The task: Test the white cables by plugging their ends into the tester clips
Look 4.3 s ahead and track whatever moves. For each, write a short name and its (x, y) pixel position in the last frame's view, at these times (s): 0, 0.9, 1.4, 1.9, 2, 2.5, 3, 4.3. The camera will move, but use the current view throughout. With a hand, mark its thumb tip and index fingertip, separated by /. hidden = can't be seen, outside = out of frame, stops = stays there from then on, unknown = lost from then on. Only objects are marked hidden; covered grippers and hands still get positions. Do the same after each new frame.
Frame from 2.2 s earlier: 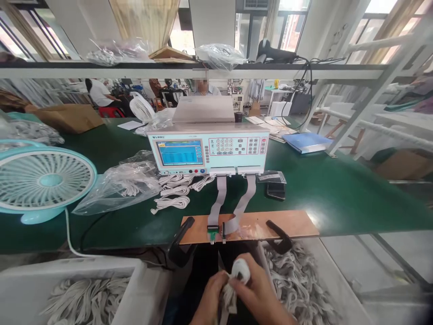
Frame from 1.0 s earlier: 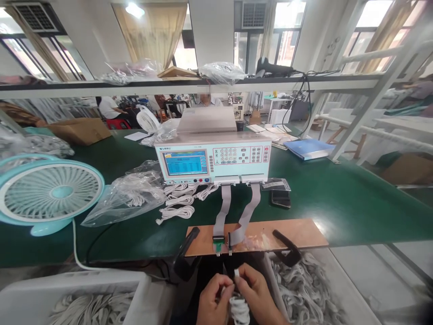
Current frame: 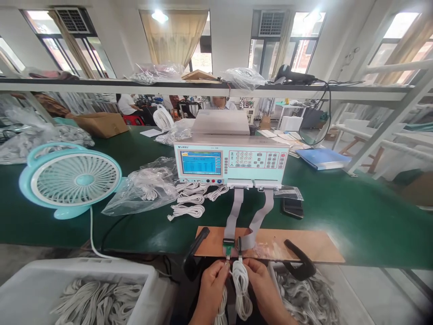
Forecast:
coiled white cable: (242, 289) (240, 280) (240, 285) (239, 290) (264, 303) hidden hidden hidden
coiled white cable: (221, 309) (227, 295) (231, 309) outside outside outside (245, 321) (241, 290)

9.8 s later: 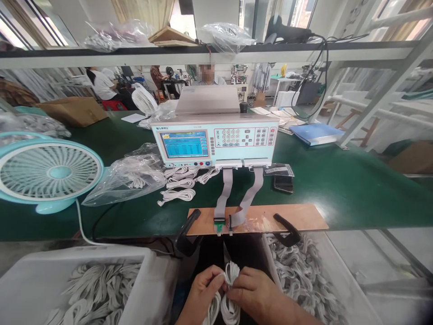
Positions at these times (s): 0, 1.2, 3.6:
coiled white cable: (231, 292) (230, 260) (229, 254)
coiled white cable: (212, 310) (208, 278) hidden
left hand: (225, 275)/(226, 288) (221, 255)/(225, 249) (223, 234)/(222, 248)
right hand: (234, 296)/(229, 302) (231, 240)/(227, 246) (225, 241)/(226, 248)

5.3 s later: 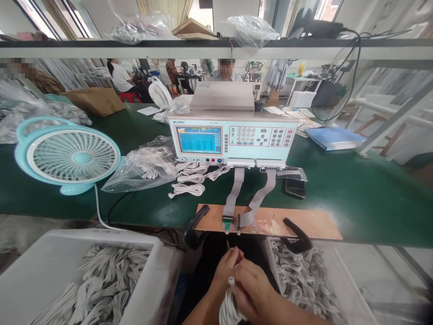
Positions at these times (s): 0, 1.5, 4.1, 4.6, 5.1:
coiled white cable: (229, 305) (238, 266) hidden hidden (226, 251)
right hand: (236, 288)/(229, 291) (237, 238)/(235, 244) unknown

